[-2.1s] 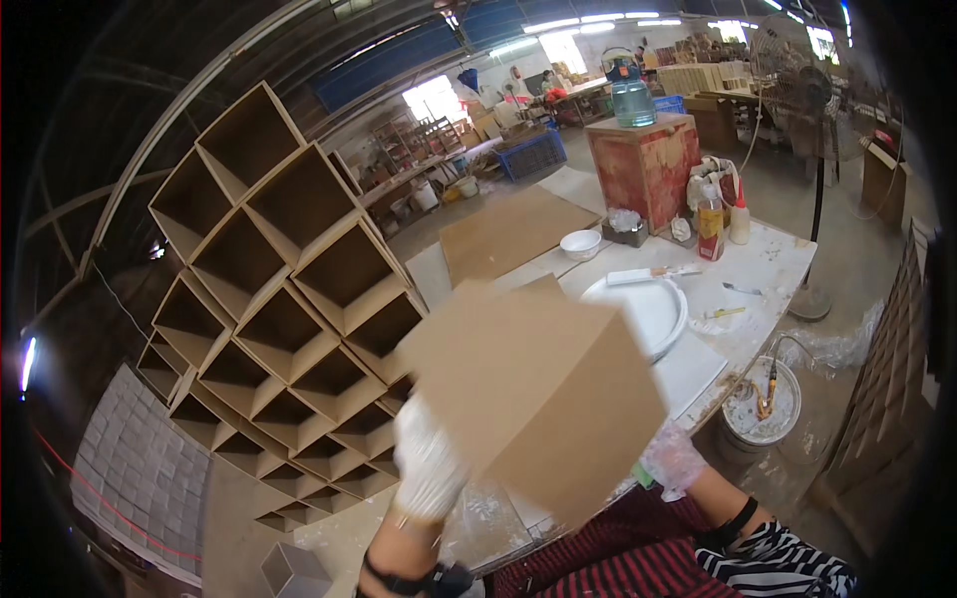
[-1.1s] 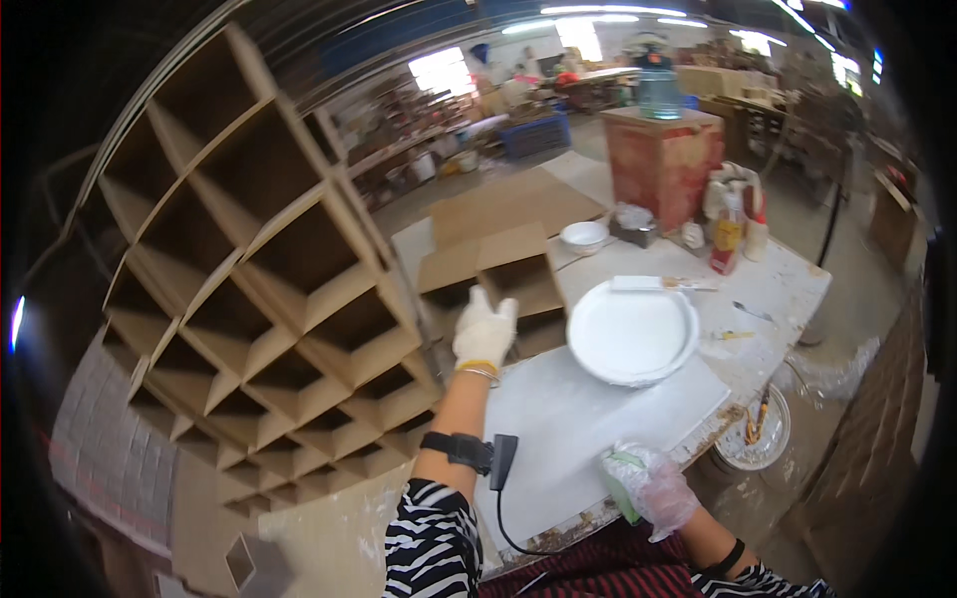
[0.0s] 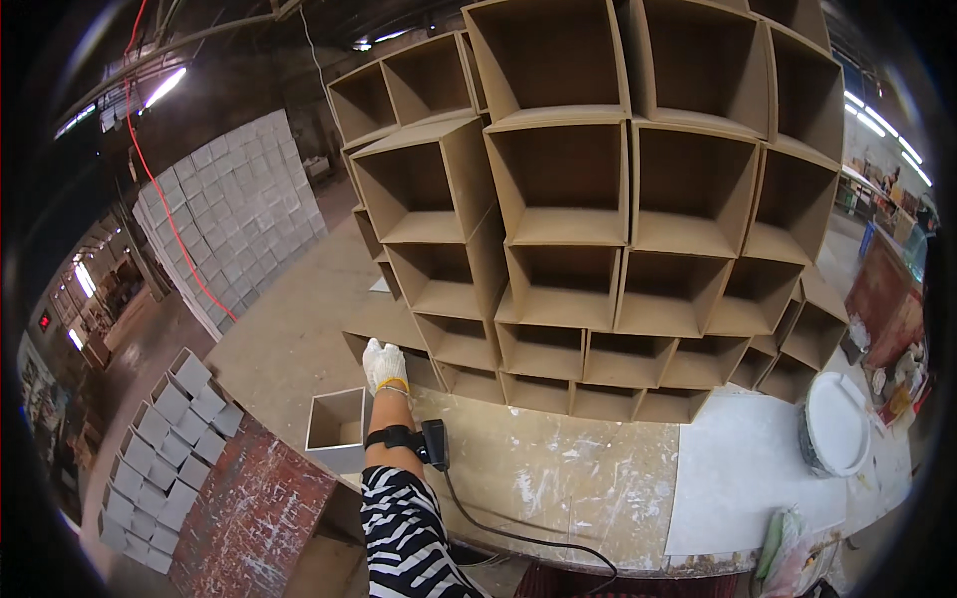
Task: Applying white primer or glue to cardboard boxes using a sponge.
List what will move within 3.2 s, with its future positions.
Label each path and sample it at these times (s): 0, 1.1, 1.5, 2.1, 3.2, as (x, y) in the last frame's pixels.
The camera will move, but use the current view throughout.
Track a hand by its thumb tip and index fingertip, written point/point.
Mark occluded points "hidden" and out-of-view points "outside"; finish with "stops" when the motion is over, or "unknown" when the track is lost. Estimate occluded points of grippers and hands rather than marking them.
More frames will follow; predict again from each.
green sponge: (773, 544) (755, 536) (766, 534) (773, 541) (766, 545)
open cardboard box: (417, 366) (673, 497) (721, 494) stops
open cardboard box: (371, 341) (667, 458) (683, 471) stops
left hand: (384, 339)/(388, 336) (610, 481)/(612, 474) (604, 504)/(587, 475) (273, 428)/(286, 416) (430, 443)/(403, 424)
right hand: (791, 524)/(793, 506) (762, 535)/(768, 512) (775, 525)/(782, 504) (793, 504)/(787, 498) (760, 539)/(776, 508)

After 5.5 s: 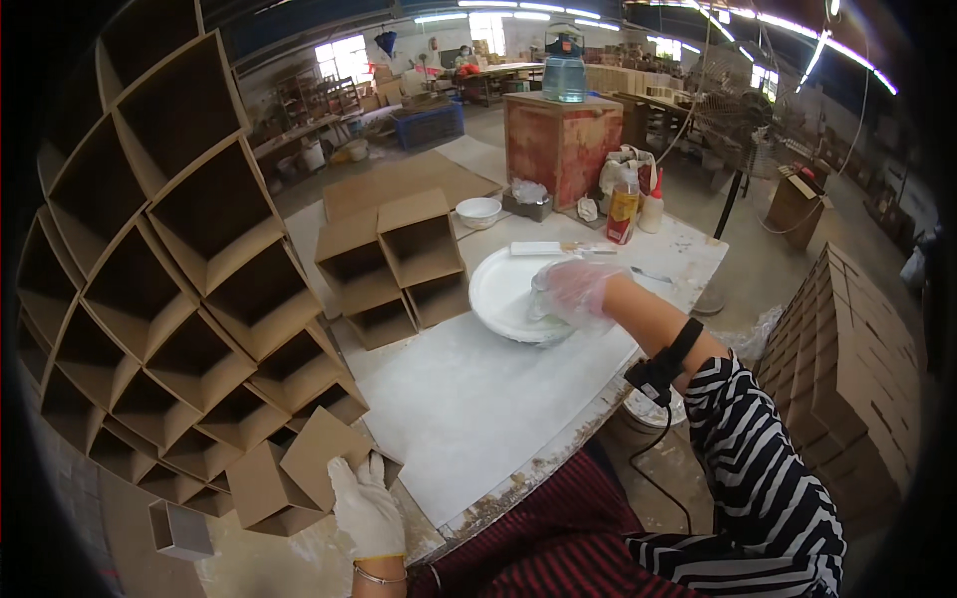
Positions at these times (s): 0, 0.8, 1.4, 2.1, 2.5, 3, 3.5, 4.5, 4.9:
green sponge: (544, 296) (547, 340) (447, 452) (431, 432) (391, 429) (392, 463) (421, 377) (502, 444) (414, 427)
open cardboard box: (332, 457) (447, 435) (430, 447) (429, 447) (433, 451) (431, 452) (440, 443) (434, 446) (441, 453)
left hand: (339, 462)/(341, 445) (401, 452)/(414, 433) (384, 455)/(388, 432) (383, 441)/(387, 425) (381, 439)/(391, 428) (389, 446)/(394, 423) (380, 438)/(391, 425) (375, 438)/(389, 427) (387, 438)/(392, 431)
right hand: (551, 306)/(548, 302) (522, 341)/(510, 317) (467, 471)/(450, 468) (454, 453)/(415, 446) (412, 451)/(376, 442) (421, 473)/(390, 479) (447, 403)/(412, 389) (517, 462)/(481, 454) (432, 432)/(398, 416)

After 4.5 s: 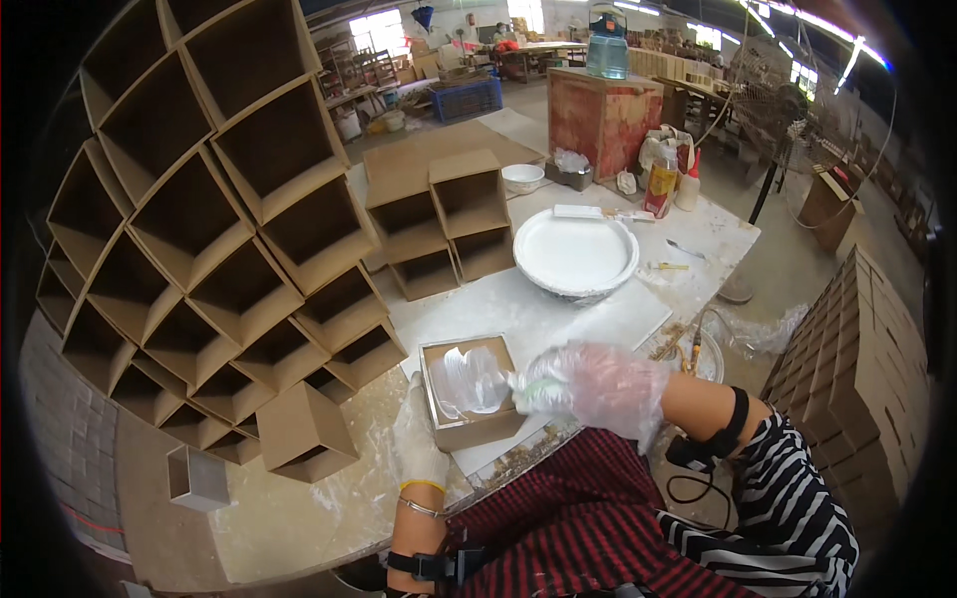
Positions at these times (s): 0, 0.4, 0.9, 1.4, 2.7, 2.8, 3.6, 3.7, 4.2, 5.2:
green sponge: (541, 390) (456, 368) (501, 339) (528, 364) (537, 426) (545, 419) (518, 390) (509, 355) (484, 362) (468, 415)
left hand: (412, 385)/(425, 376) (424, 385)/(428, 381) (426, 386)/(428, 377) (420, 387)/(426, 378) (425, 406)/(415, 384) (424, 404)/(415, 382) (416, 401)/(418, 383) (420, 401)/(419, 384) (425, 401)/(419, 382) (429, 404)/(418, 383)
right hand: (554, 410)/(519, 399) (474, 374)/(441, 357) (522, 364)/(527, 348) (574, 388)/(572, 367) (575, 442)/(506, 428) (582, 437)/(515, 423) (583, 407)/(558, 387) (574, 387)/(561, 369) (551, 384)/(543, 369) (539, 436)/(542, 422)

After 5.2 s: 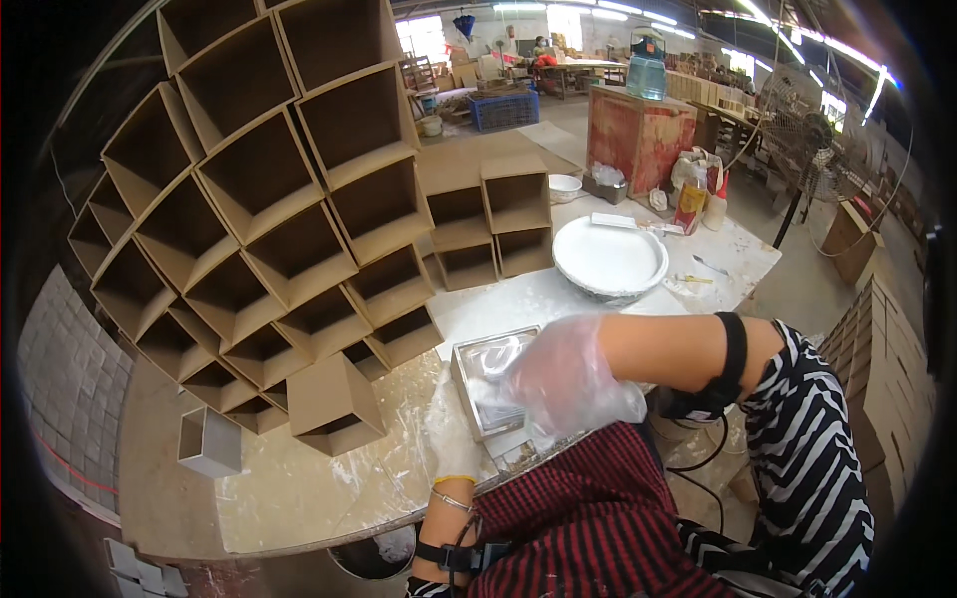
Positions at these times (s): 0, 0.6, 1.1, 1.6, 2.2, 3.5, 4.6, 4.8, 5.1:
green sponge: (505, 392) (499, 382) (510, 403) (500, 418) (571, 394) (553, 331) (439, 351) (497, 395) (456, 346)
open cardboard box: (498, 384) (498, 381) (495, 386) (490, 382) (497, 379) (500, 357) (486, 380) (500, 356) (496, 376)
left hand: (458, 390)/(450, 370) (455, 381)/(452, 367) (446, 384)/(449, 366) (456, 389)/(443, 363) (447, 383)/(446, 369) (516, 422)/(481, 358) (526, 411)/(444, 370) (528, 410)/(450, 370) (527, 408)/(443, 366)
right hand: (572, 415)/(574, 404) (522, 411)/(483, 395) (540, 423)/(504, 420) (537, 418)/(501, 414) (580, 417)/(554, 412) (565, 353)/(539, 337) (470, 365)/(455, 357) (513, 407)/(506, 396) (474, 361)/(454, 356)

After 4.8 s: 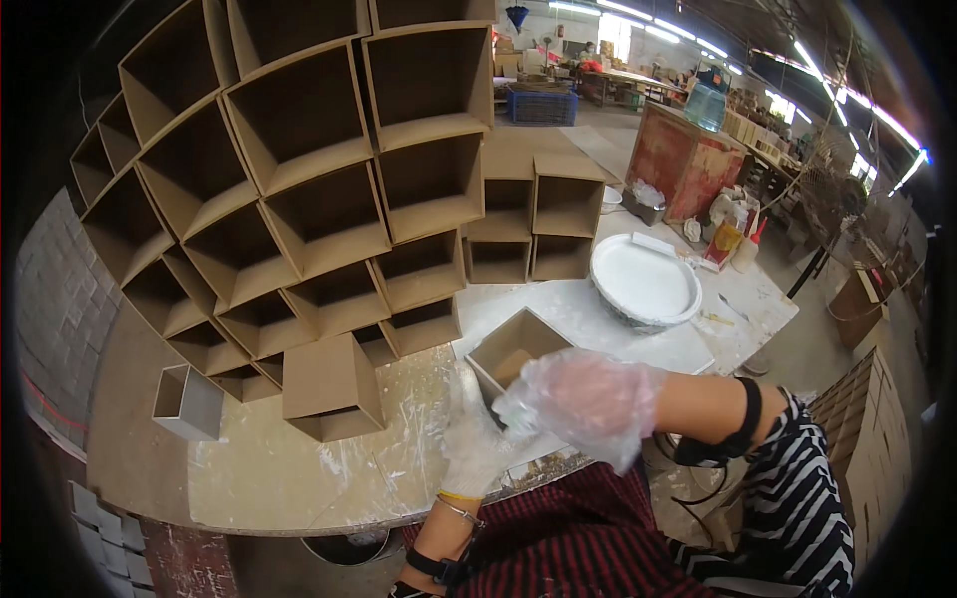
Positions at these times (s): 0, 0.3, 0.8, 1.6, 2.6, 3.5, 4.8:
green sponge: (517, 408) (485, 351) (498, 294) (638, 398) (636, 391) (546, 382) (577, 357)
open cardboard box: (519, 363) (514, 385) (520, 370) (585, 360) (519, 374) (477, 382) (479, 391)
left hand: (538, 424)/(462, 368) (539, 423)/(458, 364) (526, 422)/(452, 364) (587, 461)/(602, 439) (540, 378)/(525, 376) (493, 373)/(487, 351) (440, 380)/(471, 364)
right hand: (534, 424)/(525, 411) (504, 370)/(482, 360) (524, 312)/(509, 310) (638, 389)/(629, 363) (657, 359)/(628, 365) (542, 398)/(528, 370) (570, 387)/(553, 360)

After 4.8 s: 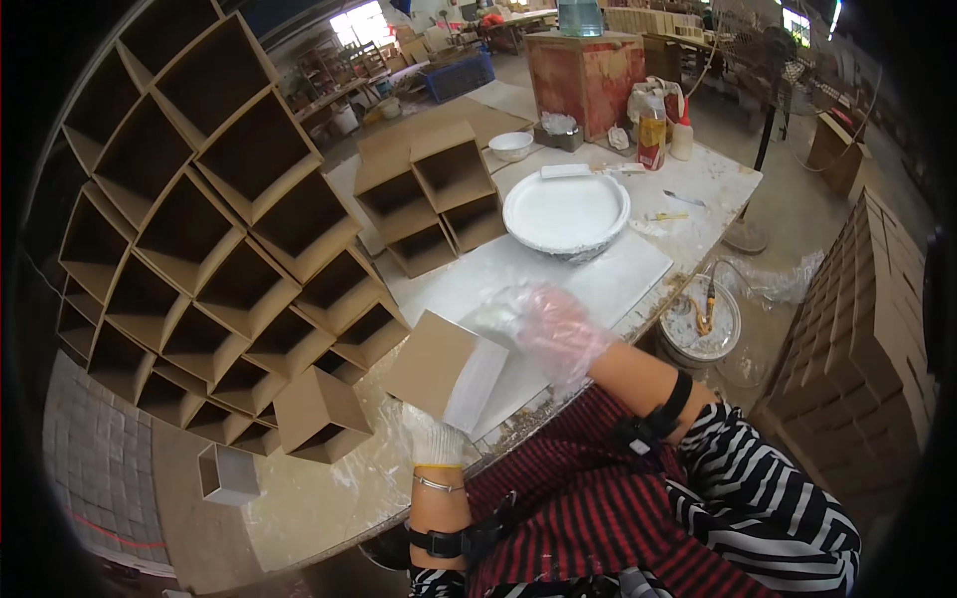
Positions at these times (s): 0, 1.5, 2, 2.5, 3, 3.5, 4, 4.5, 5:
green sponge: (498, 315) (433, 394) (448, 390) (402, 378) (434, 411) (410, 301) (508, 298) (519, 352) (585, 213)
open cardboard box: (446, 374) (464, 362) (472, 360) (484, 375) (464, 359) (476, 369) (430, 345) (440, 370) (436, 364)
left hand: (405, 376)/(428, 352) (443, 361)/(464, 342) (447, 352)/(467, 333) (437, 364)/(454, 346) (441, 362)/(461, 342) (443, 372)/(457, 352) (411, 366)/(425, 341) (395, 386)/(412, 357) (388, 371)/(407, 345)
right hand: (502, 345)/(476, 326) (438, 378)/(400, 383) (477, 395)/(437, 400) (415, 392)/(392, 396) (476, 416)/(423, 416) (430, 312)/(411, 313) (501, 287)/(476, 258) (516, 348)/(488, 312) (581, 223)/(580, 214)

